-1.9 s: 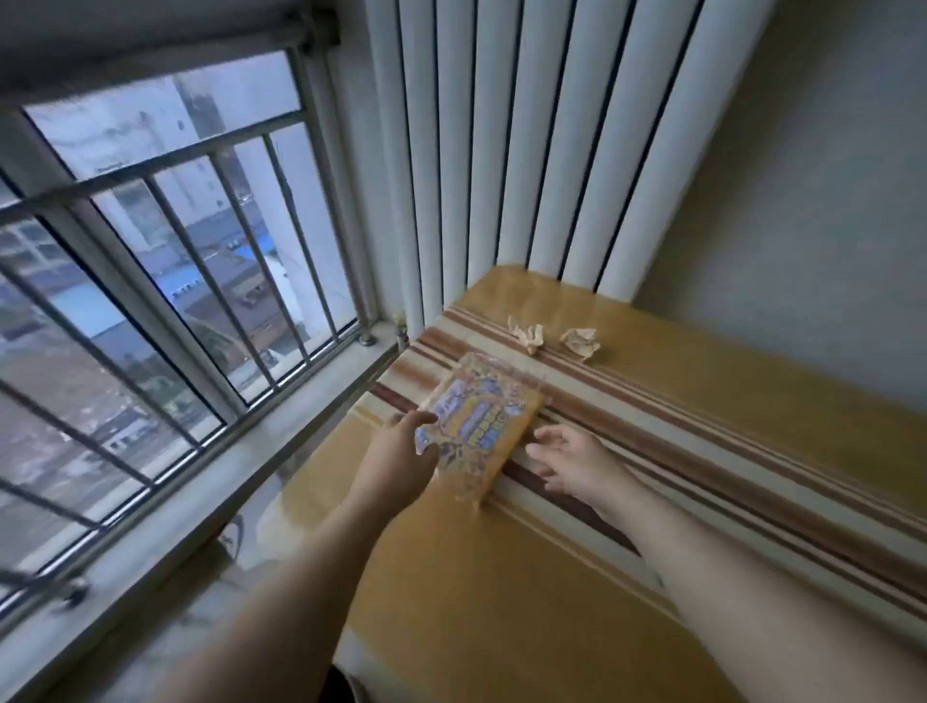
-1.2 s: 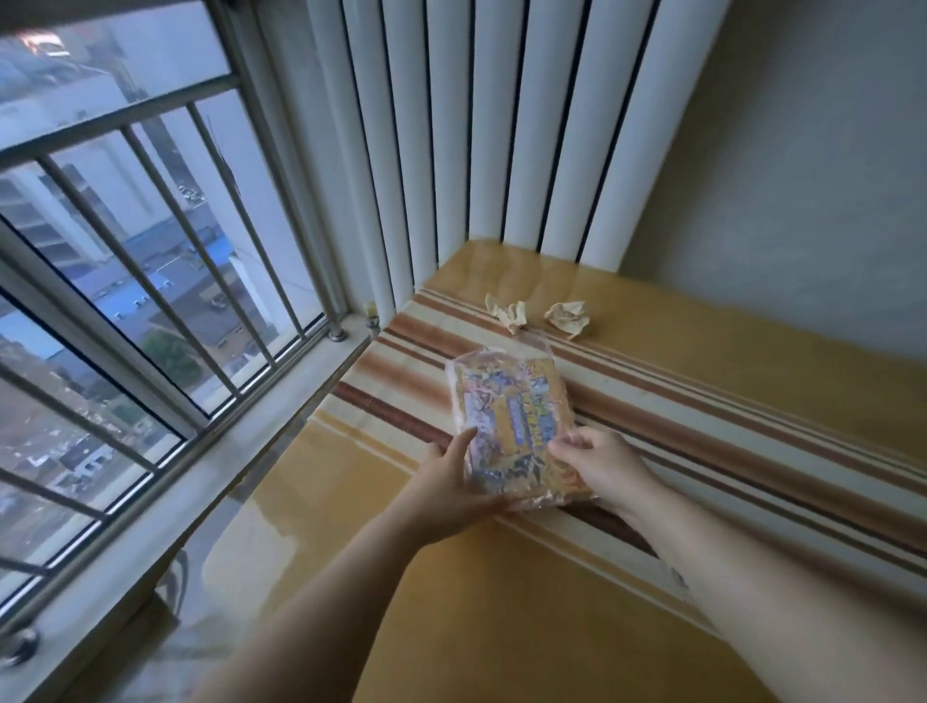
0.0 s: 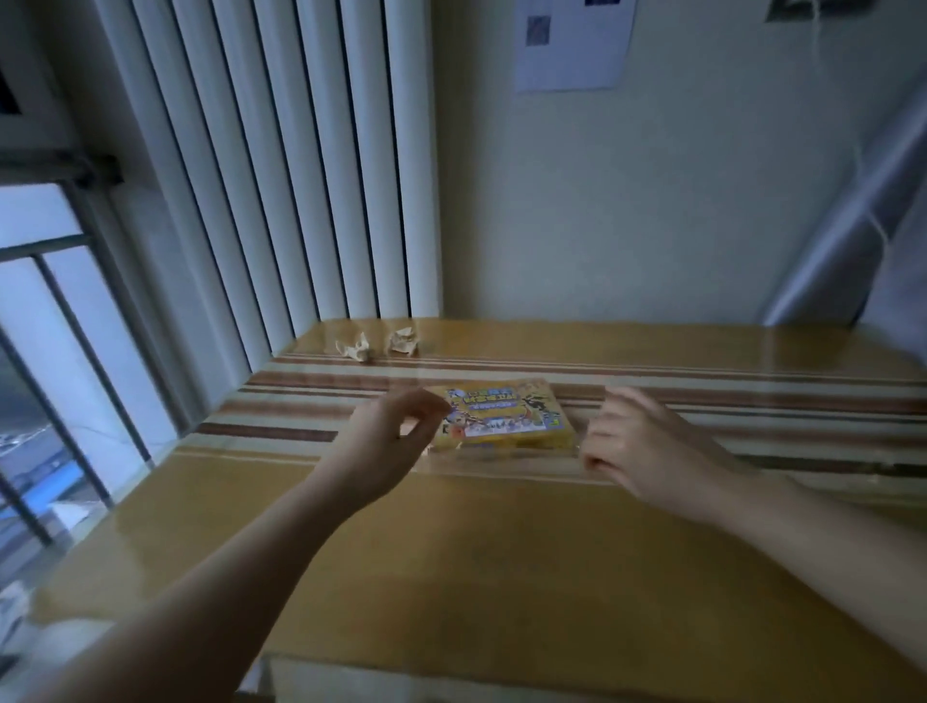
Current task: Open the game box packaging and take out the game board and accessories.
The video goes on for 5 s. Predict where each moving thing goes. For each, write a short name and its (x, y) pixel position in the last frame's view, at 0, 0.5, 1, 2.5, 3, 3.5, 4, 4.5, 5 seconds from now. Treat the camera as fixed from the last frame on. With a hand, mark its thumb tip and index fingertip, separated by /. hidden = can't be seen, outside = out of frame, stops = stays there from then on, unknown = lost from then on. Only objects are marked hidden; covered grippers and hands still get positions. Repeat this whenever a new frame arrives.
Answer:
yellow game box: (501, 416) (501, 416) (517, 417) (498, 419) (516, 422) (488, 417) (517, 442) (519, 451) (510, 431)
clear plastic bag: (501, 438) (543, 490) (538, 428) (560, 421) (565, 415) (551, 426) (566, 445) (571, 453) (562, 433)
left hand: (439, 411)/(452, 407) (538, 538)/(532, 484) (561, 446)/(565, 466) (426, 433)/(426, 440) (457, 450)/(455, 461) (411, 402)/(418, 416) (456, 457)/(462, 459) (468, 445)/(468, 457) (435, 428)/(440, 436)
right hand: (607, 483)/(603, 482) (653, 564)/(642, 556) (578, 416)/(566, 426) (593, 479)/(621, 487) (619, 432)/(624, 442) (601, 424)/(573, 434) (658, 436)/(628, 435) (607, 477)/(597, 467) (584, 457)/(596, 475)

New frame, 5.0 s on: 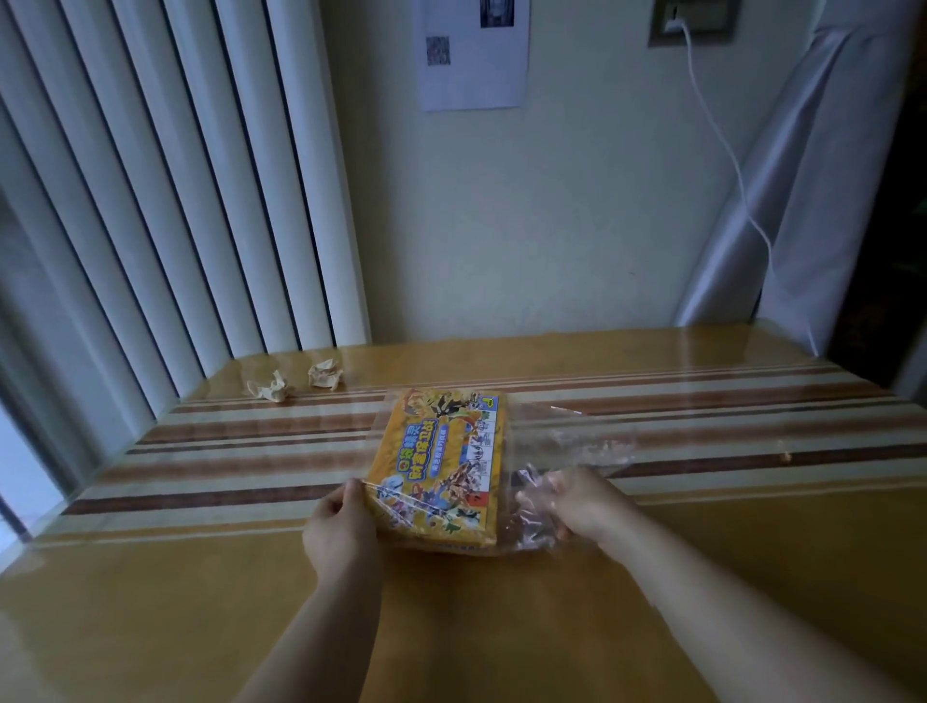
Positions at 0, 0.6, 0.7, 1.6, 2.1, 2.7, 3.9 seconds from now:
yellow game box: (439, 467) (439, 446) (439, 443) (444, 467) (450, 474) (487, 420) (477, 462)
clear plastic bag: (488, 467) (473, 449) (474, 446) (449, 468) (438, 477) (250, 506) (143, 534)
left hand: (353, 476)/(360, 484) (335, 456)/(343, 464) (330, 455)/(338, 467) (364, 444)/(377, 472) (312, 454)/(328, 479) (99, 539)/(119, 552) (423, 491)/(403, 468)
right hand: (513, 490)/(526, 508) (469, 475)/(487, 483) (471, 469)/(495, 477) (484, 494)/(481, 461) (487, 447)/(480, 468) (524, 404)/(513, 433) (487, 474)/(486, 468)

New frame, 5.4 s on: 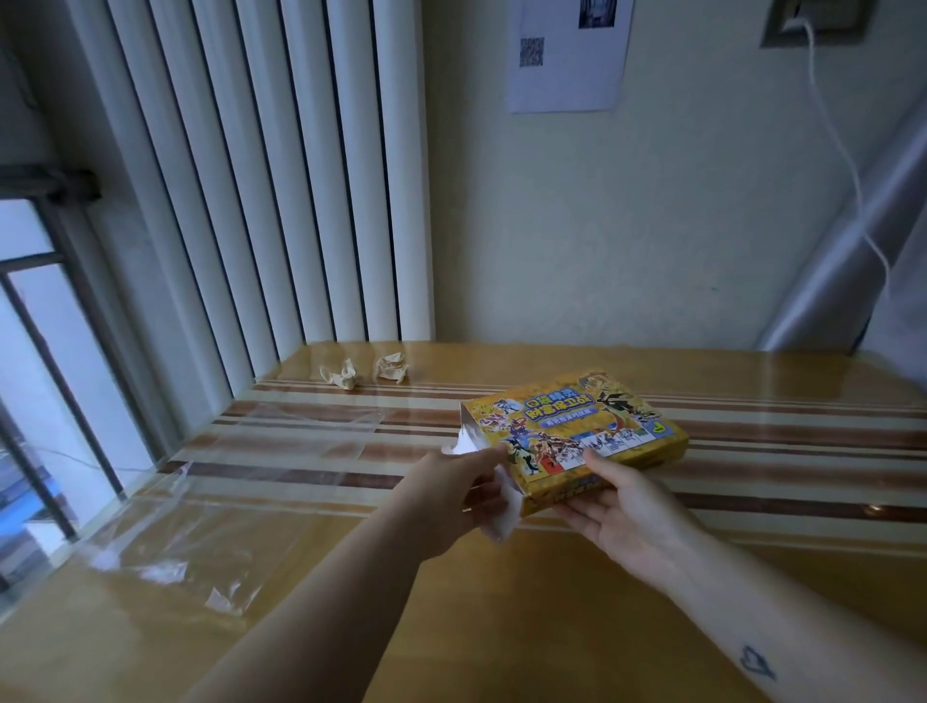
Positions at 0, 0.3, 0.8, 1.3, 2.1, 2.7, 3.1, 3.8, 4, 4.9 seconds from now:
yellow game box: (572, 438) (572, 419) (579, 404) (562, 418) (548, 456) (556, 511) (541, 497) (548, 496) (547, 496) (463, 388)
colorful folding game board: hidden hidden hidden hidden hidden hidden hidden (423, 489) (420, 493) (234, 389)
left hand: (510, 452)/(504, 470) (515, 439)/(505, 460) (506, 430)/(503, 445) (480, 446)/(483, 458) (456, 447)/(450, 428) (429, 519)/(445, 485) (434, 480)/(439, 489) (414, 503)/(424, 505) (403, 493)/(419, 501) (186, 410)/(205, 404)
right hand: (569, 454)/(568, 449) (578, 439)/(570, 430) (575, 428)/(568, 421) (559, 448)/(550, 437) (632, 389)/(584, 433) (597, 479)/(584, 489) (598, 488)/(581, 464) (609, 485)/(596, 451) (608, 485)/(595, 451) (532, 396)/(531, 386)

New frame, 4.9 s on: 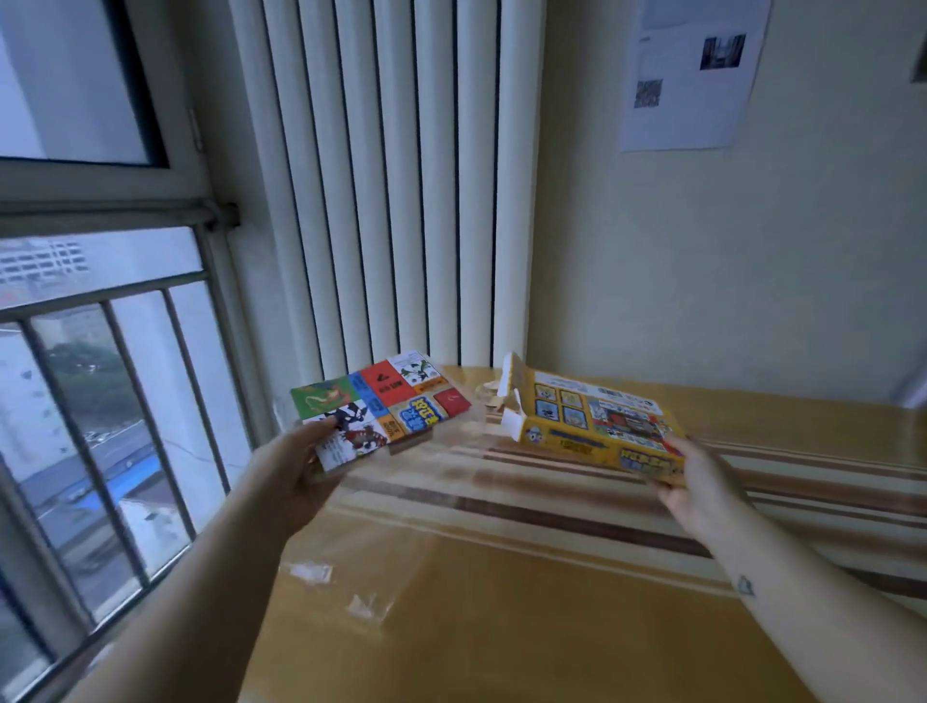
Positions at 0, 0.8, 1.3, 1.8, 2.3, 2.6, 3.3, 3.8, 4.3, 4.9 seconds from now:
yellow game box: (594, 425) (438, 453) stops
colorful folding game board: (380, 407) (349, 424) (572, 475) (541, 459) (417, 402) (407, 408) (435, 341) (573, 287) (725, 312) (643, 297)
clear plastic accessory tray: (388, 432) (350, 450) (576, 504) (545, 490) (422, 429) (411, 435) hidden hidden hidden hidden
left hand: (343, 424)/(354, 419) (318, 443)/(321, 440) (537, 484)/(535, 483) (465, 450)/(486, 467) (362, 408)/(344, 406) (349, 413)/(364, 418) (405, 338)/(375, 287) (513, 244)/(520, 197) (660, 281)/(668, 298) (583, 288)/(604, 288)
right hand: (659, 438)/(660, 429) (491, 427)/(472, 430) (626, 479)/(627, 455) (596, 466)/(604, 455) (466, 405)/(470, 398) (452, 410)/(455, 402) (471, 349)/(476, 316) (628, 241)/(636, 215) (764, 201)/(764, 207) (646, 287)/(698, 170)

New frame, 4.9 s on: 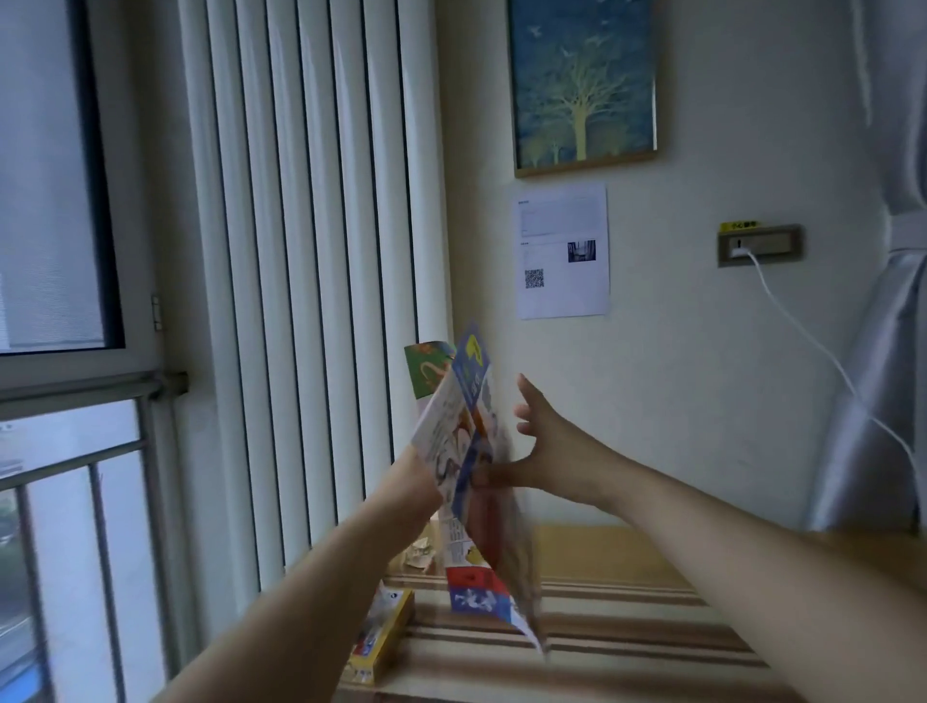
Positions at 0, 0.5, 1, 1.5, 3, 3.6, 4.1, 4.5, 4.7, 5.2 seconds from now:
colorful folding game board: (472, 486) (499, 492) (539, 539) outside outside outside stops
pale yellow instruction booklet: (332, 610) (332, 610) (332, 610) (332, 610) (332, 610) (332, 610) (322, 609) (321, 608) (322, 582) (383, 608)
left hand: (444, 469)/(454, 472) (392, 446)/(403, 454) (433, 563)/(424, 539) (482, 619)/(509, 570) outside (317, 638)/(324, 615) (290, 624)/(285, 597) (304, 633)/(301, 608) (298, 628)/(295, 597) (378, 605)/(378, 578)
right hand: (472, 478)/(519, 372) (586, 397)/(600, 396) (667, 463)/(682, 452) (613, 647)/(597, 586) outside/(628, 702) (398, 647)/(406, 628) (342, 622)/(349, 585) (343, 614)/(347, 589) (352, 573)/(348, 559) (405, 571)/(394, 562)

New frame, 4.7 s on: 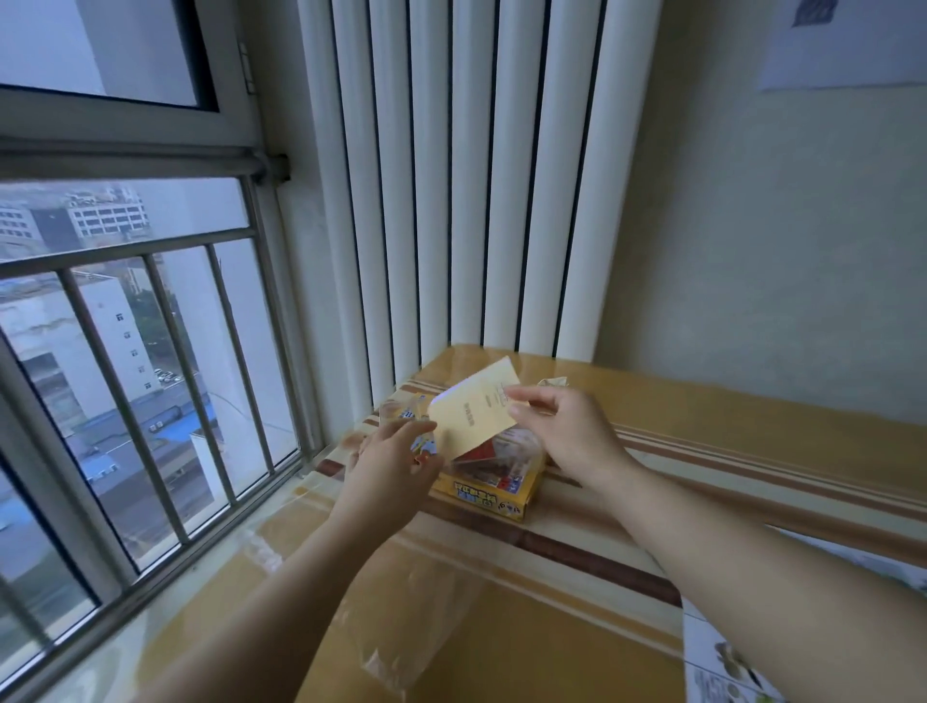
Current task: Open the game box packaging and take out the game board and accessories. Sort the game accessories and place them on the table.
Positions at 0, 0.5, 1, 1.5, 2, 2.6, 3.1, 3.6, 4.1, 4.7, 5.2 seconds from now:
clear plastic accessory tray: (456, 439) (456, 439) (456, 439) (451, 435) (488, 430) outside outside outside outside outside outside
pale yellow instruction booklet: (474, 409) (593, 469) (588, 586) stops
bunch of colored game pawns: hidden hidden (508, 428) (500, 421) (533, 406) outside outside outside outside outside outside
left hand: (443, 451)/(435, 416) (575, 459)/(568, 424) (496, 496)/(501, 466) (389, 454)/(368, 430) (423, 472)/(401, 427) outside outside outside/(557, 702) outside outside/(642, 692) outside
right hand: (510, 405)/(502, 387) (616, 425)/(610, 411) (609, 550)/(590, 520) (513, 451)/(517, 428) (574, 434)/(568, 430) outside/(846, 702) outside outside outside outside outside

